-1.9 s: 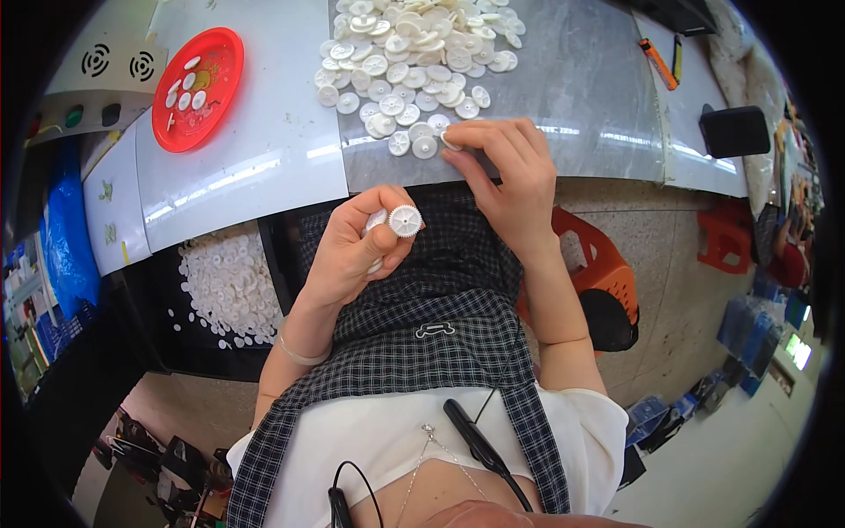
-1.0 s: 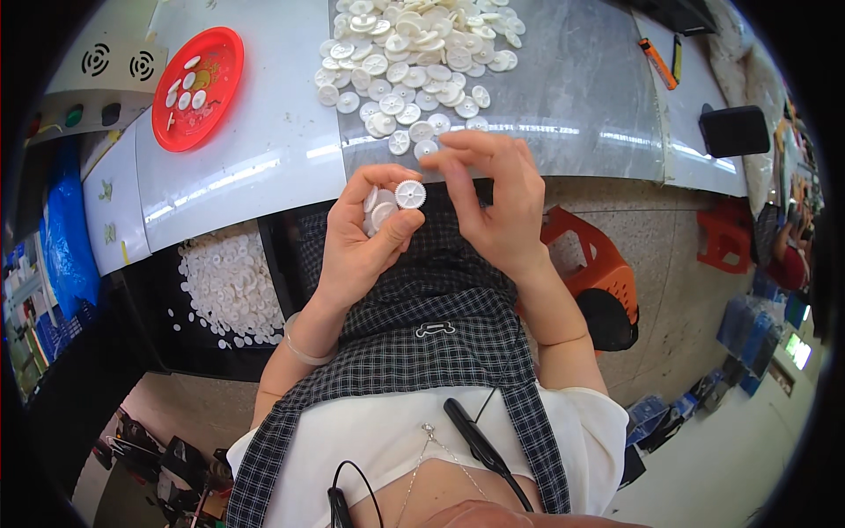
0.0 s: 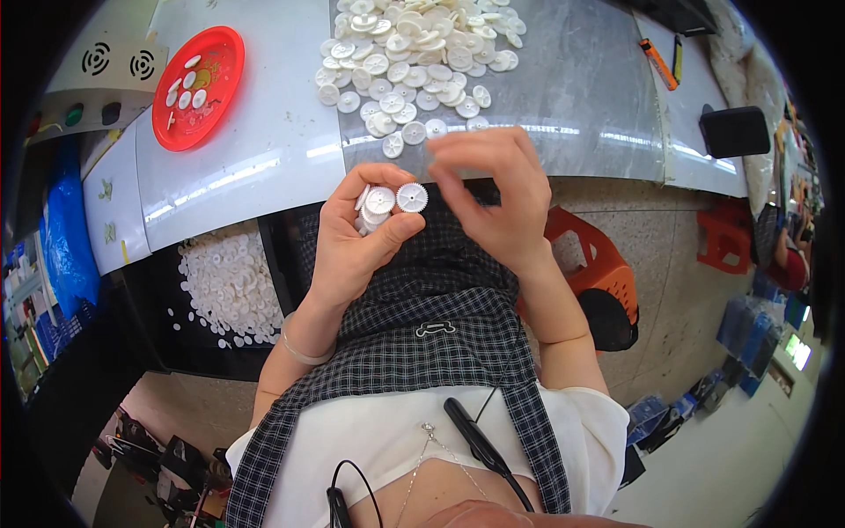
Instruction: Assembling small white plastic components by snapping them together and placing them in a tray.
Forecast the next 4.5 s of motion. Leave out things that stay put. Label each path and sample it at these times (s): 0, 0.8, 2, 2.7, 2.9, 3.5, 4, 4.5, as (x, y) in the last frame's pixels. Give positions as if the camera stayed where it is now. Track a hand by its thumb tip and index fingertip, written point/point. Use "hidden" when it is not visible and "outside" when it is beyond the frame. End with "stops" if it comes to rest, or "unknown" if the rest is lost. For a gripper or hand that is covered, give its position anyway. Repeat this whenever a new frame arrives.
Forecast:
bunch of white plastic discs: (374, 211) (358, 210) (357, 209) (285, 195) (264, 211) (350, 240) (351, 225) (370, 230)
white plastic disc: (436, 129) (428, 176) (390, 195) (288, 165) (251, 173) hidden hidden hidden
white plastic disc: (392, 145) (392, 145) (392, 145) (392, 145) (388, 161) (378, 210) hidden hidden
white plastic disc: (413, 132) (413, 132) (413, 132) (413, 132) (413, 132) (413, 132) (412, 132) (398, 187)
left hand: (420, 217)/(406, 181) (392, 197)/(382, 206) (400, 213)/(388, 181) (280, 174)/(302, 139) (233, 183)/(268, 154) (346, 196)/(402, 200) (351, 195)/(378, 192) (359, 179)/(406, 200)
right hand: (439, 172)/(445, 158) (432, 185)/(463, 148) (402, 171)/(388, 159) (376, 192)/(370, 168) (336, 206)/(329, 180) (376, 241)/(401, 130) (421, 143)/(426, 128) (412, 171)/(428, 133)

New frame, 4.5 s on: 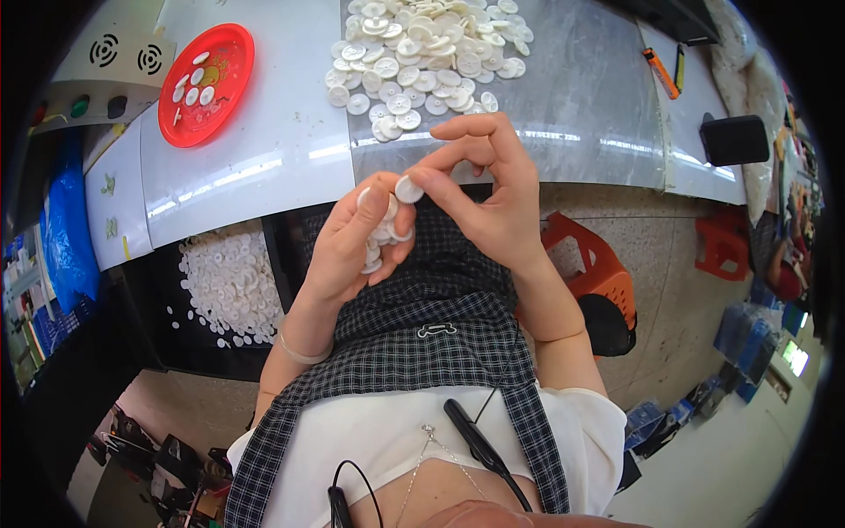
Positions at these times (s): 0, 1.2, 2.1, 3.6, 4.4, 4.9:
bunch of white plastic discs: (379, 231) (235, 273) hidden hidden hidden hidden
white plastic disc: hidden (400, 138) (367, 199) (341, 206) hidden hidden
white plastic disc: hidden hidden (380, 135) (401, 152) (417, 210) (407, 210)
left hand: (369, 181)/(415, 202) (230, 251)/(250, 247) (382, 219)/(361, 178) (343, 219)/(351, 183) (430, 229)/(423, 189) (425, 236)/(418, 191)
right hand: (423, 174)/(439, 137) (413, 135)/(410, 123) (392, 194)/(379, 166) (402, 178)/(395, 149) (451, 184)/(466, 138) (458, 200)/(457, 189)

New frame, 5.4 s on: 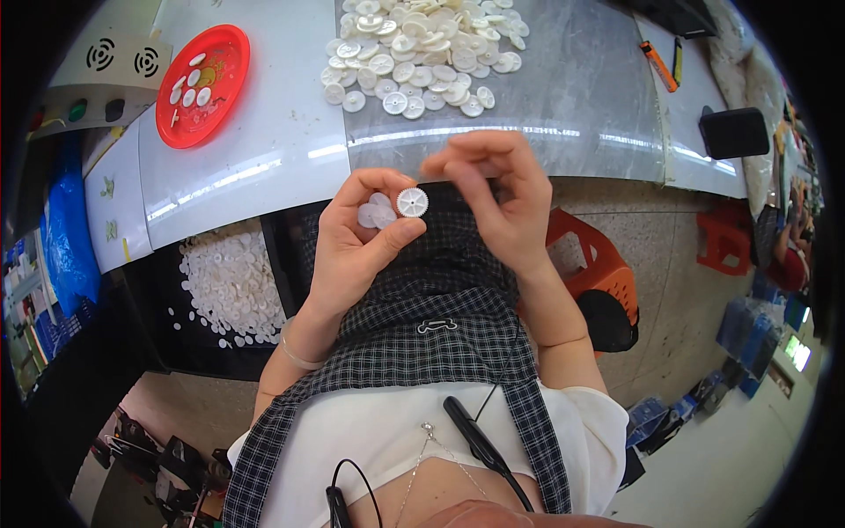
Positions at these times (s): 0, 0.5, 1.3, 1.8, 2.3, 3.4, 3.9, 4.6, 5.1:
bunch of white plastic discs: (376, 211) (380, 212) (391, 231) (387, 226) (411, 238) (401, 228) (395, 222) (368, 203) (365, 214)
white plastic disc: (412, 202) (390, 202) hidden hidden hidden hidden hidden hidden hidden
white plastic disc: hidden (463, 132) (425, 220) (416, 215) hidden hidden hidden hidden hidden
white plastic disc: hidden hidden (458, 138) (454, 153) (424, 217) hidden hidden hidden hidden
white plastic disc: hidden (444, 122) (444, 122) (444, 122) (444, 122) (416, 196) (400, 192) hidden hidden
white plastic disc: hidden hidden hidden hidden hidden (427, 109) (428, 129) (432, 164) (411, 189)
left hand: (421, 223)/(406, 185) (407, 225)/(393, 187) (431, 237)/(443, 209) (426, 236)/(429, 202) (397, 202)/(433, 205) (382, 182)/(431, 191) (365, 187)/(411, 195) (405, 192)/(403, 172) (405, 204)/(411, 167)
right hand: (447, 176)/(456, 139) (472, 146)/(473, 126) (454, 175)/(466, 143) (452, 172)/(468, 140) (430, 243)/(442, 178) (430, 207)/(453, 156) (443, 150)/(440, 127) (445, 169)/(445, 155) (452, 156)/(461, 145)

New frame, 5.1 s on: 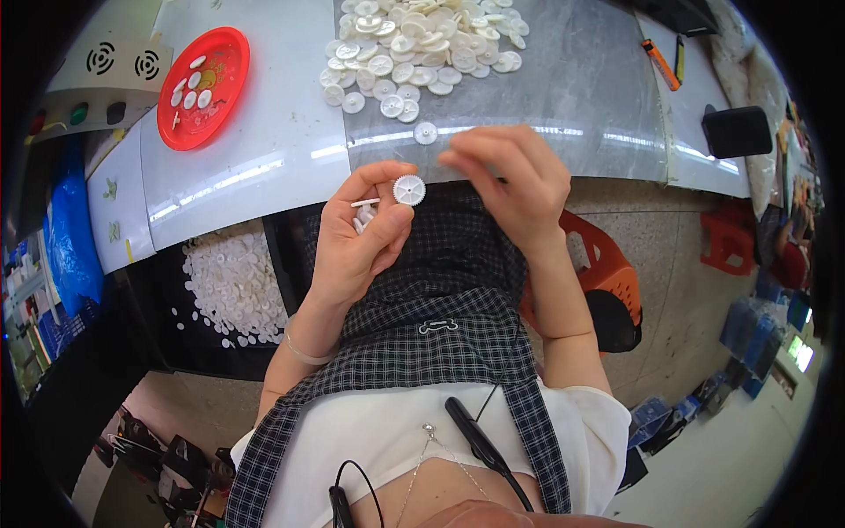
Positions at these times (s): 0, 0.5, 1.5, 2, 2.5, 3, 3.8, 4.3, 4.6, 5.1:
bunch of white plastic discs: (364, 215) (361, 216) (366, 206) (359, 205) (353, 218) (368, 205) (376, 232) (390, 246) (384, 245) (385, 213)
white plastic disc: (425, 132) (425, 132) (425, 137) (417, 173) (391, 202) hidden hidden hidden hidden hidden
white plastic disc: hidden (467, 127) (376, 199) hidden hidden hidden hidden hidden hidden hidden
white plastic disc: (392, 106) (392, 106) (392, 106) (392, 106) (392, 106) (416, 141) (389, 191) hidden hidden hidden
white plastic disc: hidden hidden hidden hidden hidden hidden (438, 130) (416, 203) (400, 204) (398, 204)
white plastic disc: hidden hidden hidden hidden hidden hidden (421, 122) (420, 122) (421, 148) (422, 187)
left hand: (404, 205)/(410, 168) (392, 210)/(401, 168) (370, 187)/(391, 186) (385, 190)/(383, 198) (399, 223)/(387, 196) (385, 206)/(383, 177) (370, 199)/(410, 180) (387, 193)/(427, 186) (369, 204)/(411, 214) (410, 212)/(410, 200)
right hand: (451, 157)/(461, 146) (465, 146)/(471, 133) (429, 153)/(430, 133) (418, 179)/(425, 136) (408, 128)/(401, 108) (425, 160)/(433, 110) (429, 143)/(431, 117) (412, 231)/(421, 162) (422, 186)/(420, 134) (441, 199)/(430, 175)

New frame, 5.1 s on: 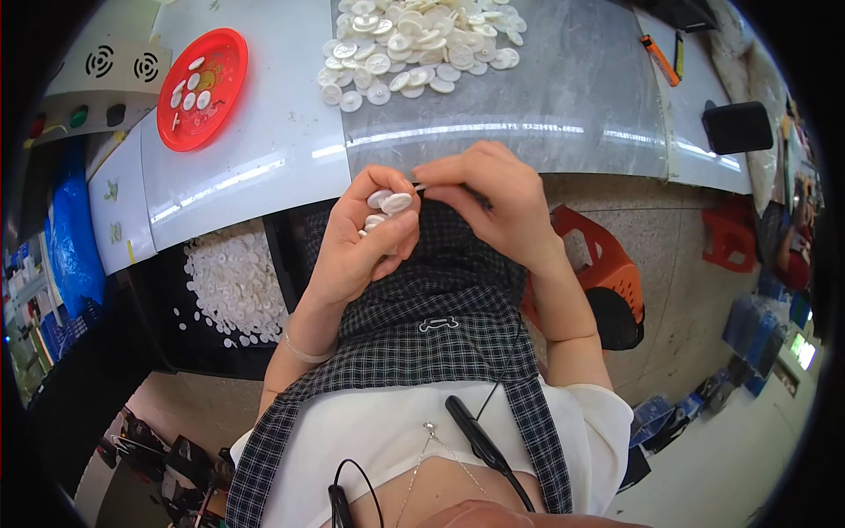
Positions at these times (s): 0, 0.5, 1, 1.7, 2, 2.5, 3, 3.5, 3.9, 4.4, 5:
bunch of white plastic discs: (383, 211) (396, 241) (387, 236) (390, 233) (397, 238) (389, 224) (399, 246) (406, 242) (398, 231) (385, 221) (366, 212)
white plastic disc: (420, 185) (408, 200) (397, 195) hidden hidden hidden hidden hidden hidden hidden hidden
white plastic disc: hidden hidden hidden (478, 115) (466, 130) (419, 199) (420, 201) hidden hidden hidden hidden
white plastic disc: hidden hidden hidden hidden hidden (445, 199) (491, 132) (433, 205) (412, 202) hidden hidden
white plastic disc: hidden hidden hidden hidden (429, 135) (429, 135) (429, 135) (429, 135) (429, 135) (428, 144) (394, 203)
left hand: (408, 210)/(408, 198) (382, 184)/(434, 202) (383, 184)/(423, 201) (369, 172)/(386, 215) (395, 189)/(413, 207) (415, 216)/(421, 177) (409, 212)/(430, 181) (404, 200)/(450, 203) (398, 208)/(427, 188) (391, 199)/(408, 197) (408, 219)/(399, 182)
right hand: (439, 196)/(428, 172) (447, 153)/(437, 118) (461, 115)/(455, 73) (477, 129)/(484, 108) (484, 135)/(481, 117) (451, 185)/(461, 158) (488, 152)/(500, 140) (438, 229)/(475, 130) (444, 151)/(455, 128) (447, 157)/(452, 143) (408, 170)/(403, 146)

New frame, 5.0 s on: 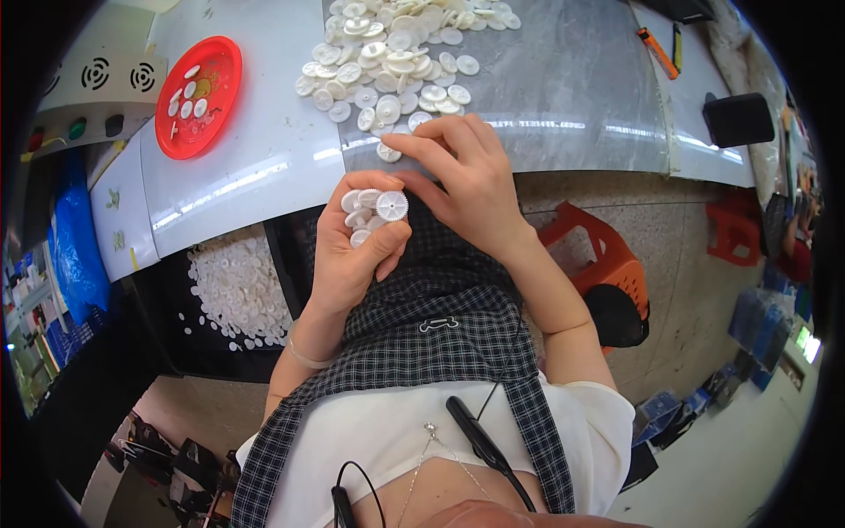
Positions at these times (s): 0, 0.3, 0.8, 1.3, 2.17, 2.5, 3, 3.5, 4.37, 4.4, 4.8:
bunch of white plastic discs: (363, 215) (361, 213) (364, 210) (359, 218) (356, 217) (377, 218) (369, 211) (379, 222) (224, 295) (220, 297) hidden
white plastic disc: (388, 150) (389, 153) (399, 197) (370, 187) hidden hidden hidden hidden hidden hidden hidden
white plastic disc: (401, 132) (401, 132) (401, 132) (408, 143) (432, 181) (421, 204) (394, 192) hidden hidden hidden hidden
white plastic disc: (420, 120) (420, 120) (420, 120) (420, 120) (420, 120) (420, 120) (423, 140) (409, 201) hidden hidden hidden
white plastic disc: hidden hidden hidden hidden (460, 92) (460, 92) (460, 92) (460, 92) (463, 91) (467, 90) (445, 104)
left hand: (405, 222)/(396, 184) (389, 217)/(382, 176) (397, 212)/(396, 181) (359, 205)/(378, 172) (358, 198)/(374, 177) (427, 226)/(418, 182) (406, 217)/(401, 173) (398, 210)/(414, 189) (241, 281)/(239, 270) (242, 290)/(234, 277) (269, 270)/(248, 233)
right hand: (405, 171)/(399, 148) (406, 166)/(400, 146) (420, 213)/(429, 212) (415, 155)/(412, 137) (441, 180)/(445, 168) (433, 191)/(456, 167) (433, 151)/(433, 143) (422, 221)/(450, 153) (468, 110)/(477, 92) (466, 109)/(475, 92) (440, 117)/(443, 99)

